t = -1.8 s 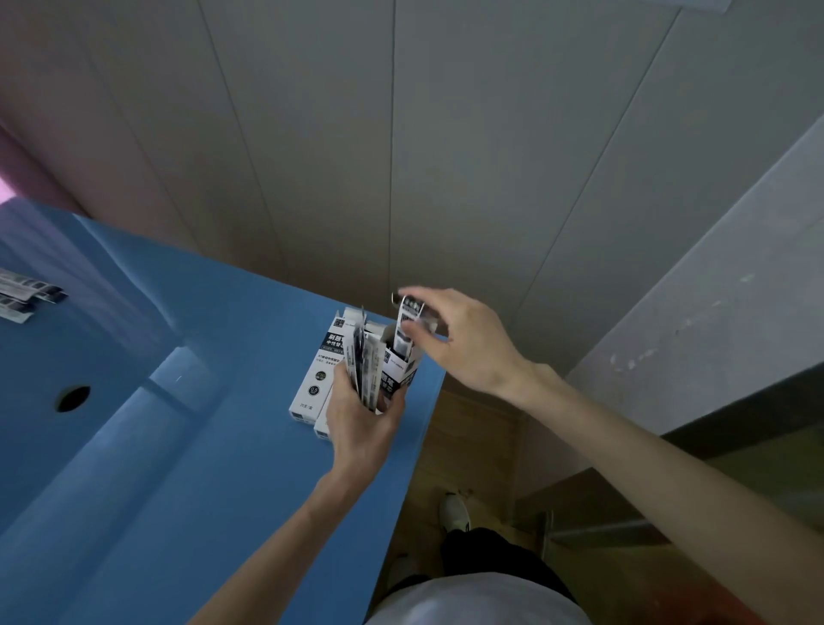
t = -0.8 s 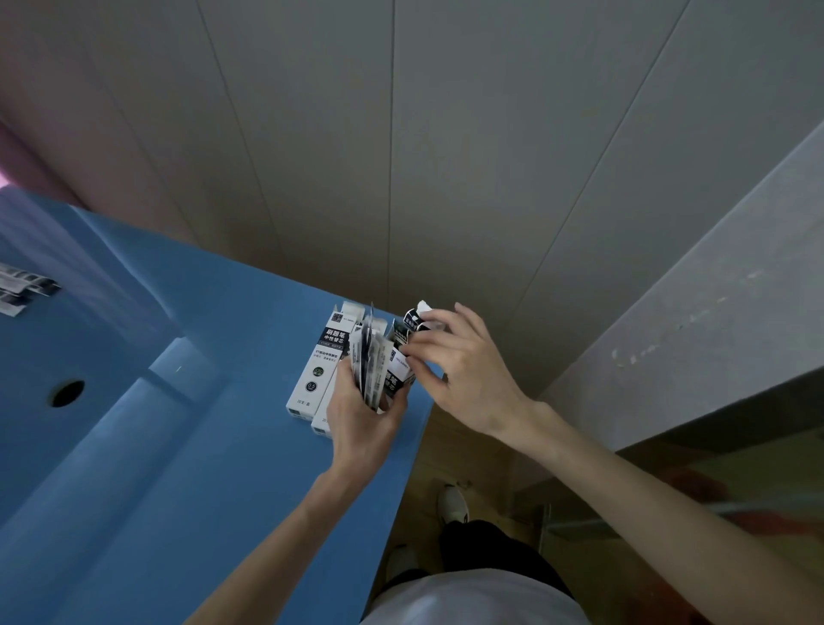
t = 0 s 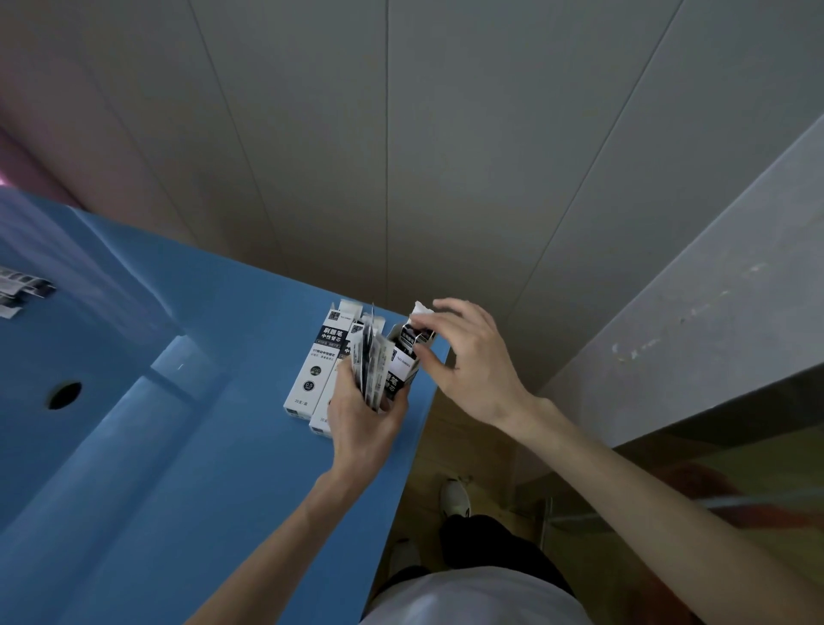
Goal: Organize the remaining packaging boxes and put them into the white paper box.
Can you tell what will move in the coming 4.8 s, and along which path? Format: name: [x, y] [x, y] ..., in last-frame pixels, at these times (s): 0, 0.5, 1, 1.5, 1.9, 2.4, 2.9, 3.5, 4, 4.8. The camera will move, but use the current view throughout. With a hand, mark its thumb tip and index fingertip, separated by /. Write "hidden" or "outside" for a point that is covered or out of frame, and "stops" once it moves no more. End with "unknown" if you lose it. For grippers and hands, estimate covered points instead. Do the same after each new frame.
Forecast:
white pen refill box with black label: [399, 367] [406, 367] [412, 376] [413, 377] [434, 382] [425, 359] [388, 405] [386, 412] stops
bunch of pen refill packets: [371, 362] [378, 364] [384, 377] [390, 374] [417, 368] [412, 332] [350, 363] [355, 385] [369, 382] [366, 382]
black and white pen refill packet: [415, 331] [418, 340] [424, 358] [426, 359] hidden hidden hidden hidden hidden hidden
left hand: [407, 386]/[373, 365] [409, 387]/[376, 362] [412, 402]/[381, 369] [416, 398]/[382, 365] [433, 395]/[405, 364] [437, 372]/[403, 351] [354, 354]/[375, 364] [370, 364]/[385, 369] [380, 377]/[393, 372] [372, 376]/[390, 381]
right hand: [420, 344]/[419, 318] [430, 332]/[435, 309] [428, 338]/[422, 351] [429, 341]/[430, 340] [442, 354]/[441, 350] [442, 316]/[432, 321] [406, 352]/[407, 341] [380, 337]/[378, 318] [393, 339]/[400, 305] [408, 343]/[405, 335]

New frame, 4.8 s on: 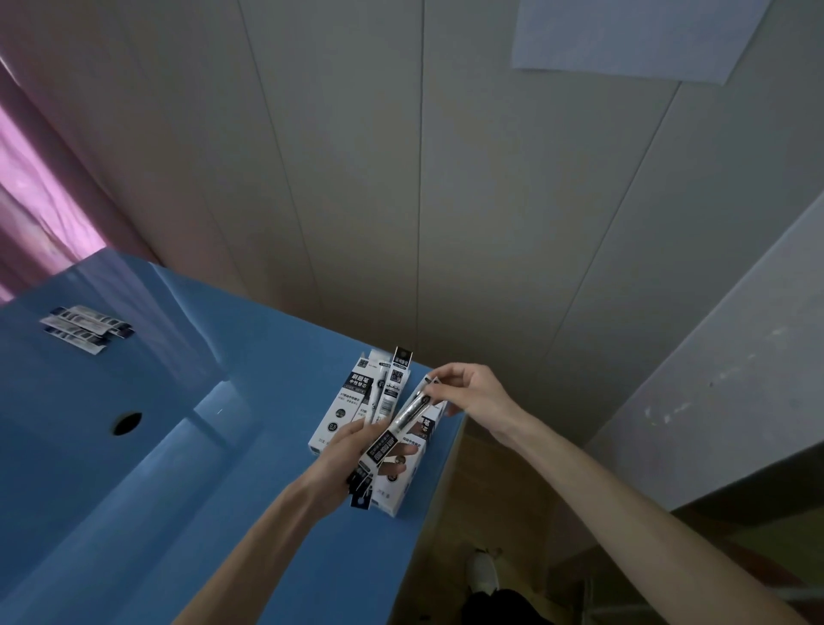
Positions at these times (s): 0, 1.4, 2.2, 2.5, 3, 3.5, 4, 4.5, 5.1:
bunch of pen refill packets: [386, 425] [373, 436] [363, 434] [359, 428] [361, 407] [366, 414] [356, 424] [368, 446] [447, 353]
left hand: [391, 420]/[409, 426] [377, 424]/[393, 435] [365, 418]/[377, 406] [359, 419]/[372, 404] [334, 416]/[347, 402] [353, 391]/[372, 398] [363, 413]/[377, 410] [385, 426]/[387, 441] [384, 382]/[366, 383]
right hand: [427, 391]/[425, 383] [397, 385]/[401, 379] [372, 376]/[373, 369] [375, 374]/[375, 370] [422, 350]/[421, 343] [392, 417]/[389, 408] [393, 398]/[391, 388] [380, 393]/[380, 387] [474, 328]/[467, 331]

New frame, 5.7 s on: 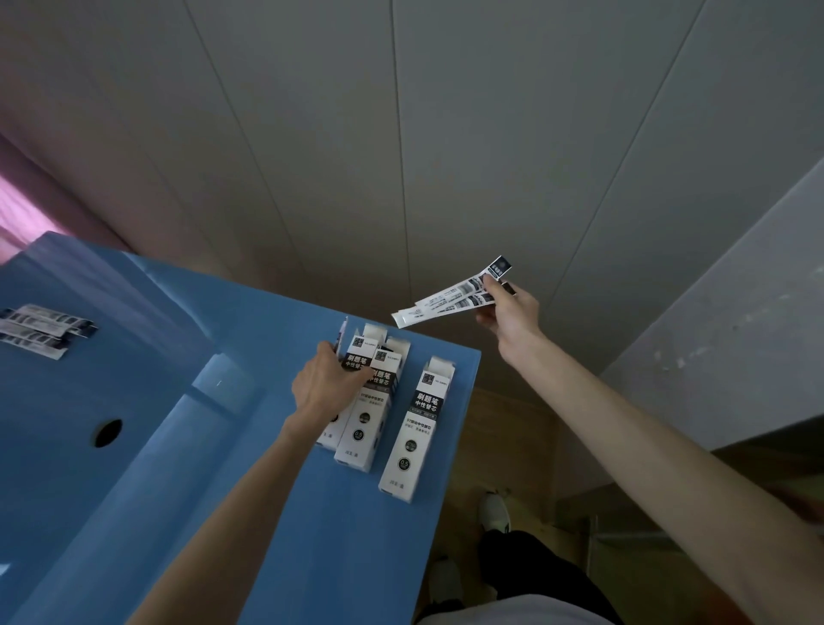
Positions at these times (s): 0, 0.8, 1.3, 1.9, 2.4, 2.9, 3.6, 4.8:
white pen refill box with black label: [352, 374] [350, 379] [347, 365] [326, 406] [325, 419] [307, 422] [312, 417] [284, 422]
bunch of pen refill packets: [453, 298] [439, 300] [428, 284] [407, 308] [387, 310] [372, 319] [378, 318] [366, 312]
thin white pen refill packet: [341, 336] [348, 330] [322, 349] [303, 397] [309, 400] [301, 399] [307, 399] [286, 397]
left hand: [364, 367]/[339, 361] [366, 366]/[342, 353] [360, 383]/[338, 363] [351, 412]/[333, 371] [355, 414]/[337, 375] [350, 414]/[332, 375] [350, 413]/[335, 376] [342, 405]/[322, 368]
right hand: [484, 279]/[482, 285] [467, 286]/[465, 290] [458, 269]/[454, 275] [438, 261]/[430, 275] [404, 252]/[405, 271] [386, 265]/[381, 260] [398, 258]/[381, 241] [391, 235]/[372, 226]

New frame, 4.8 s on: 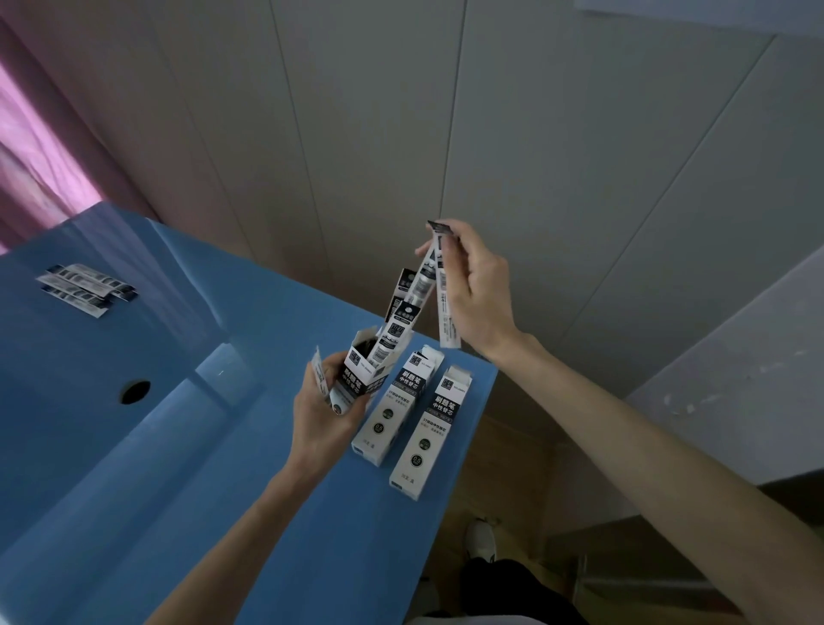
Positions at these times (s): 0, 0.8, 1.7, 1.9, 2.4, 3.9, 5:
bunch of pen refill packets: [411, 305] [407, 313] [406, 300] [403, 306] [392, 340] [396, 351] [400, 369]
left hand: [371, 391]/[357, 354] [358, 387]/[349, 352] [348, 394]/[342, 360] [350, 396]/[344, 361] [358, 399]/[350, 360] [363, 403]/[360, 372] [369, 405]/[372, 371]
right hand: [446, 238]/[428, 229] [456, 250]/[444, 228] [458, 240]/[445, 222] [458, 260]/[443, 241] [428, 293]/[404, 274] [441, 299]/[420, 293] [434, 339]/[421, 336]

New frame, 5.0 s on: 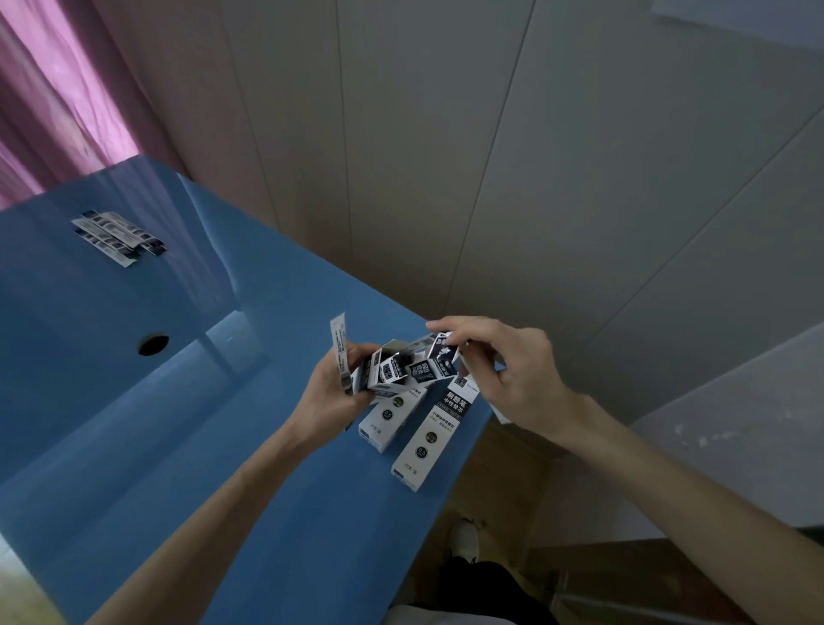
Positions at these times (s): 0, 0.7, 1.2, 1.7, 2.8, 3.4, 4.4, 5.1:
white pen refill box with black label: [377, 370] [383, 370] [383, 362] [383, 357] [392, 364] stops
bunch of pen refill packets: [426, 357] [431, 356] [433, 344] [432, 333] [430, 347] [430, 345] [436, 356] [431, 351]
thin white pen refill packet: [341, 350] [354, 352] [354, 346] [349, 342] [369, 350] [365, 345] [375, 359] [371, 353]
right hand: [465, 332]/[452, 327] [440, 348]/[427, 301] [465, 345]/[444, 303] [457, 336]/[456, 322] [508, 257]/[511, 241] [500, 276]/[505, 260] [459, 334]/[475, 296] [448, 335]/[445, 322]

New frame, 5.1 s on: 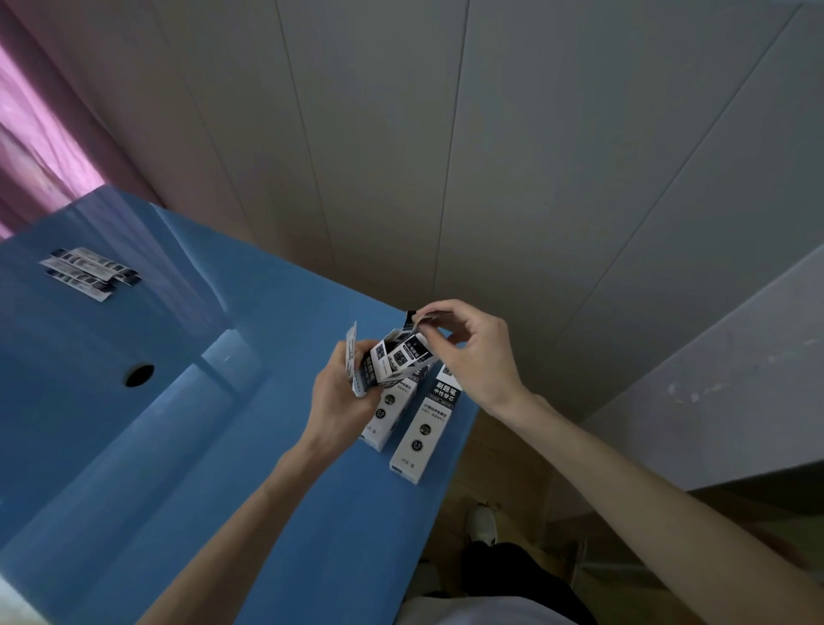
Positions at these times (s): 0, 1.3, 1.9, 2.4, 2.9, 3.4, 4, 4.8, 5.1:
white pen refill box with black label: [376, 365] [377, 369] [377, 371] [385, 379] [374, 365] [379, 374] [380, 373] [388, 349] [383, 358]
bunch of pen refill packets: [409, 345] [405, 349] [401, 348] [410, 369] [393, 344] hidden hidden hidden hidden
thin white pen refill packet: [352, 356] [357, 360] [358, 361] [368, 368] [356, 357] [365, 364] [361, 364] [387, 327] [388, 334]
left hand: [377, 385]/[384, 349] [377, 390]/[376, 360] [377, 395]/[372, 366] [382, 402]/[381, 371] [380, 388]/[373, 361] [380, 398]/[372, 370] [381, 397]/[375, 367] [384, 360]/[373, 355] [383, 366]/[372, 358]
right hand: [423, 328]/[419, 316] [405, 362]/[408, 349] [427, 342]/[425, 317] [421, 353]/[413, 351] [404, 345]/[410, 339] [403, 358]/[398, 359] [406, 351]/[400, 344] [395, 333]/[395, 335] [388, 332]/[388, 343]

